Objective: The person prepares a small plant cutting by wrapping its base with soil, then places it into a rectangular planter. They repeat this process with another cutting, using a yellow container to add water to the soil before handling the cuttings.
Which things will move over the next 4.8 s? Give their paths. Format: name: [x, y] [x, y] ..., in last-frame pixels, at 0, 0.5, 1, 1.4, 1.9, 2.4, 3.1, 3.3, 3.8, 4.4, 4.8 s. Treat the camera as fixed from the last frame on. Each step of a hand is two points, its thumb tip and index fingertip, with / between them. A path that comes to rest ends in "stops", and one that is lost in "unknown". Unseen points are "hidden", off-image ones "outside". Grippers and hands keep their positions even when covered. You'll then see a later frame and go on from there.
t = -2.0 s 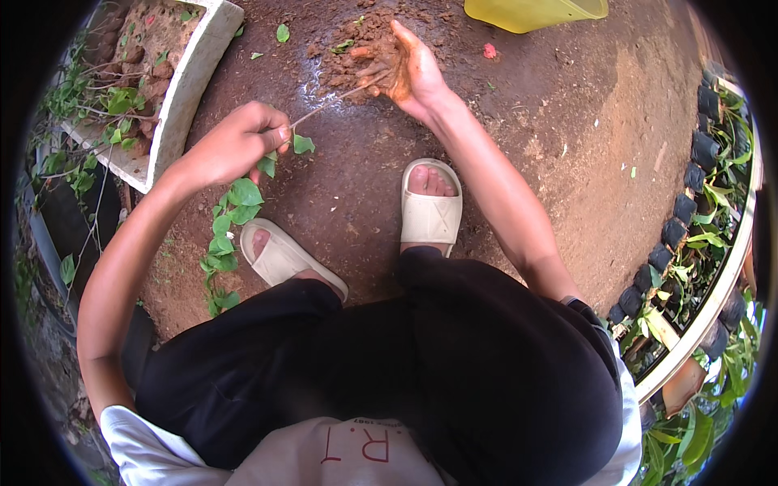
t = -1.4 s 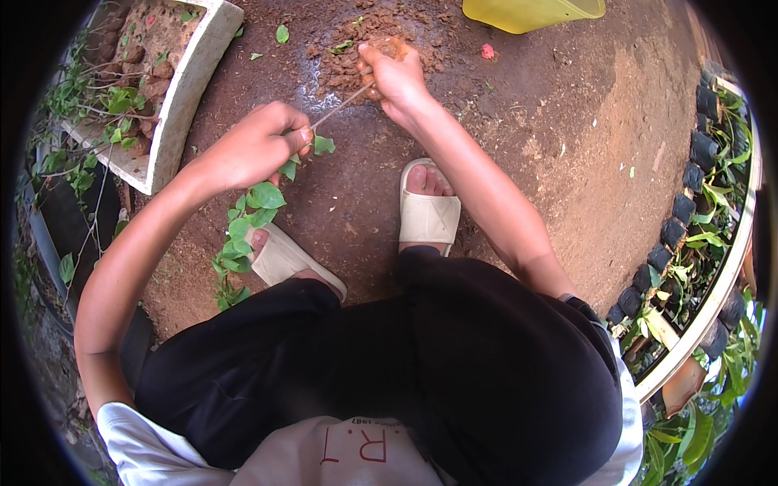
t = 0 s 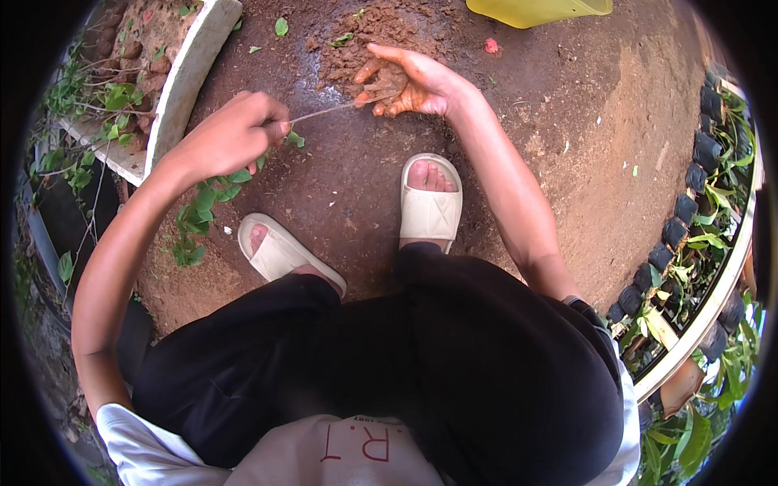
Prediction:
leafy cutting with thin straight stem: [249, 158] [236, 149] [295, 108] [292, 111] [282, 110] [291, 108] [269, 96] [210, 129] [212, 103] [196, 119] [190, 120]
ball of wet brown soil: [388, 83] [386, 86] [390, 103] [385, 115] [381, 111] [379, 112] [366, 88] [363, 88] [358, 90] [336, 104] [335, 110]
left hand: [283, 120]/[275, 127] [275, 111]/[270, 118] [253, 122]/[267, 110] [253, 121]/[266, 107] [247, 116]/[254, 111] [245, 117]/[264, 100] [244, 97]/[259, 84] [248, 87]/[249, 92] [264, 93]/[271, 81] [250, 116]/[255, 113] [247, 123]/[259, 119]
right hand: [370, 50]/[359, 80] [370, 52]/[367, 73] [357, 66]/[359, 110] [347, 84]/[369, 119] [358, 75]/[357, 114] [362, 86]/[356, 111] [366, 65]/[360, 85] [359, 67]/[361, 87] [354, 58]/[352, 82] [423, 66]/[435, 36] [437, 29]/[436, 7]

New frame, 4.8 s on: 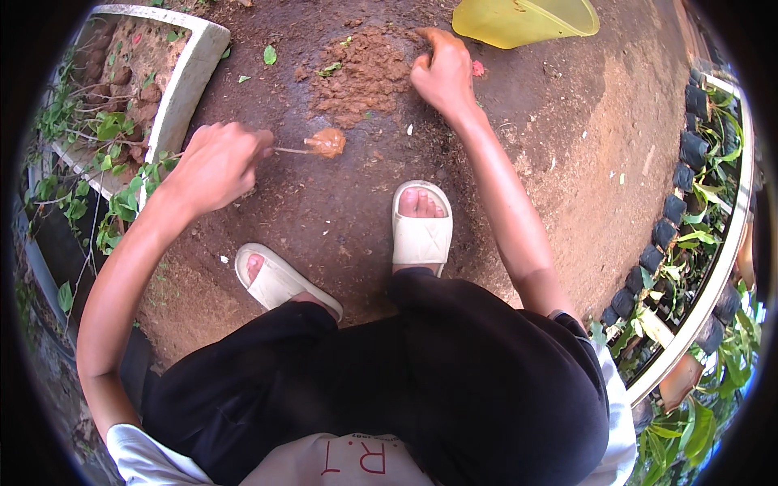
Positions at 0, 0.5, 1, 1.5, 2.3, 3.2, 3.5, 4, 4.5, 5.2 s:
leafy cutting with thin straight stem: [185, 156] [185, 156] [185, 161] [178, 166] [260, 140] [269, 136] [270, 131] [206, 154] [211, 156] [276, 127]
ball of wet brown soil: [326, 143] [327, 149] [323, 157] [316, 163] [323, 128] [330, 126] [333, 121] [333, 110] [327, 115] [344, 134]
left hand: [240, 159]/[252, 153] [248, 161]/[256, 156] [248, 167]/[255, 161] [239, 173]/[250, 167] [250, 143]/[251, 137] [261, 139]/[255, 132] [258, 134]/[253, 128] [260, 118]/[240, 135] [275, 108]/[253, 136] [273, 127]/[261, 137]
right hand: [424, 54]/[422, 32] [402, 45]/[393, 22] [379, 36]/[373, 23] [360, 44]/[361, 32] [372, 45]/[368, 37] [389, 31]/[393, 53] [385, 33]/[384, 58] [335, 122]/[325, 80] [316, 121]/[320, 108] [333, 105]/[324, 103]

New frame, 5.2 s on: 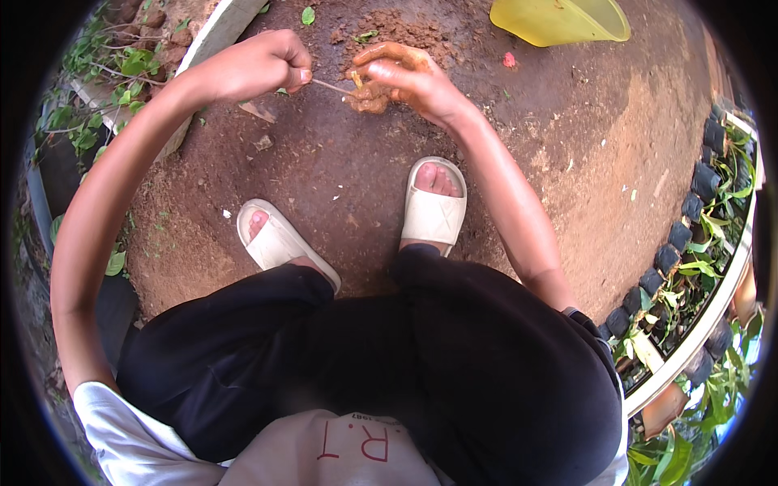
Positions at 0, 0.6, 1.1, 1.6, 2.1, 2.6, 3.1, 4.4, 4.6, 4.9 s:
leafy cutting with thin straight stem: [304, 79] [310, 80] [310, 78] [302, 67] [214, 58] [210, 48] [200, 53] [223, 35] stops
ball of wet brown soil: [371, 97] [368, 100] [370, 93] [375, 80] [380, 122] [373, 129] [365, 117] [377, 100] [381, 95] [384, 105]
left hand: [302, 78]/[287, 87] [304, 71]/[299, 70] [302, 71]/[299, 67] [300, 62]/[291, 65] [305, 84]/[306, 81] [299, 78]/[303, 76] [280, 72]/[288, 70] [294, 70]/[311, 59] [291, 79]/[310, 64] [294, 83]/[313, 71]
right hand: [365, 66]/[354, 66] [342, 66]/[349, 89] [341, 70]/[342, 70] [352, 64]/[358, 81] [375, 109]/[346, 128] [341, 102]/[361, 136] [347, 83]/[349, 100] [369, 63]/[357, 77] [382, 55]/[351, 78] [368, 67]/[351, 86]

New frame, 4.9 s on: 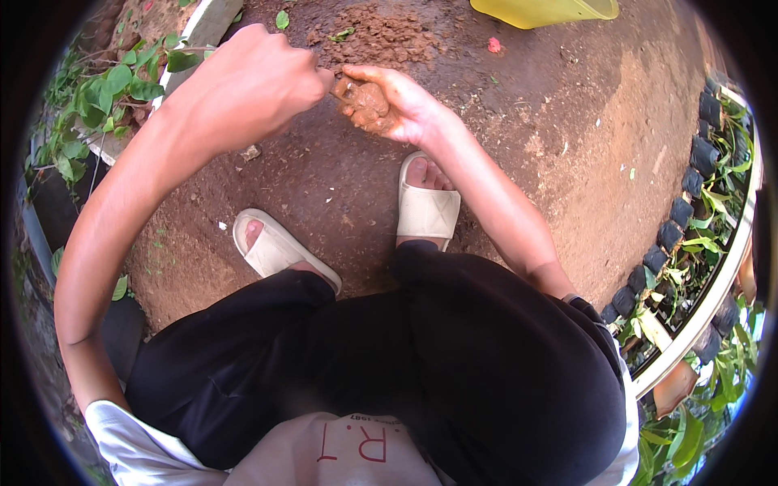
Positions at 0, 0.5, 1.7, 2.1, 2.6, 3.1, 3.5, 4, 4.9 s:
leafy cutting with thin straight stem: [197, 55] [203, 29] [223, 47] [204, 54] [180, 68] [218, 97] [237, 87] [241, 101] [270, 83]
ball of wet brown soil: [370, 102] [380, 72] [376, 82] [388, 60] [380, 57] [402, 59] [387, 49] [381, 46] [366, 73]
left hand: [272, 91]/[290, 78] [273, 70]/[285, 55] [274, 79]/[293, 63] [267, 66]/[282, 54] [282, 53]/[292, 49] [300, 50]/[281, 63] [300, 45]/[277, 70] [292, 49]/[269, 70] [295, 56]/[280, 63]
right hand: [350, 65]/[334, 86] [392, 31]/[350, 53] [376, 42]/[367, 67] [405, 24]/[378, 40] [390, 22]/[377, 38] [378, 30]/[377, 47] [417, 18]/[383, 26] [404, 18]/[381, 26] [356, 48]/[354, 56]

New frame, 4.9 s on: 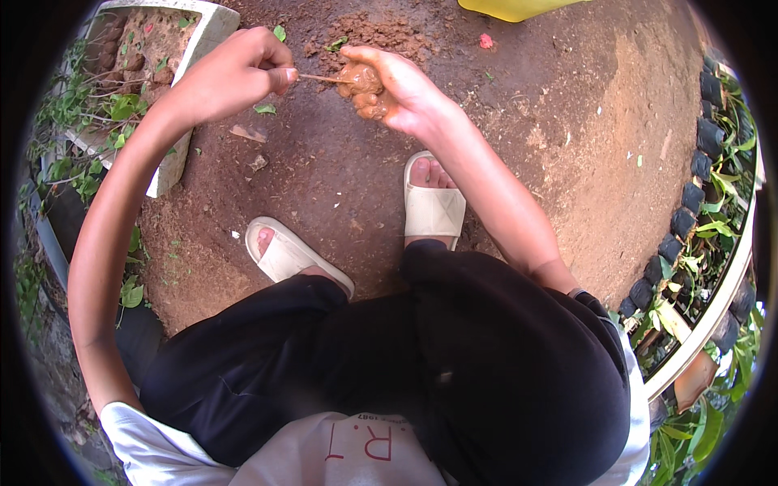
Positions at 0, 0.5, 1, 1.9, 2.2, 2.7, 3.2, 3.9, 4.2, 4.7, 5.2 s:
leafy cutting with thin straight stem: [243, 87] [244, 83] hidden [64, 159] [71, 154] [74, 119] stops
ball of wet brown soil: [360, 79] [357, 80] [246, 39] [157, 96] [154, 116] hidden hidden hidden hidden hidden hidden
left hand: [290, 69]/[277, 76] [287, 69]/[280, 64] [168, 49]/[162, 49] [134, 107]/[135, 109] [137, 119]/[137, 114] outside [218, 1]/outside [230, 11]/[225, 6] outside unknown
right hand: [348, 56]/[347, 64] [352, 51]/[349, 63] [384, 45]/[365, 58] [366, 66]/[345, 73] [370, 61]/[351, 71] [374, 55]/[355, 64] [378, 54]/[358, 63] [381, 57]/[364, 65] [386, 61]/[370, 68] [372, 65]/[357, 72] [378, 59]/[362, 65]

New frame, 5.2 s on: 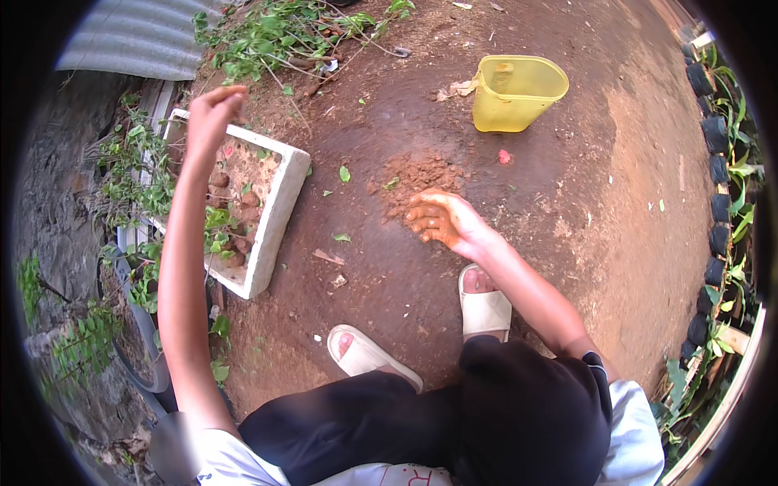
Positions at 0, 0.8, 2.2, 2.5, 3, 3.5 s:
leafy cutting with curved woody stem: [246, 68] [190, 47] [221, 72] [216, 69] [161, 144] [294, 199]
left hand: [241, 97]/[243, 88] [187, 40]/[198, 36] [236, 102]/[235, 104] [224, 99]/[222, 102] [173, 164]/[174, 162] [323, 195]/[327, 194]
right hand: [425, 195]/[413, 201] [440, 190]/[427, 197] [439, 187]/[424, 194] [447, 185]/[432, 192] [436, 180]/[431, 177] [400, 197]/[389, 165]

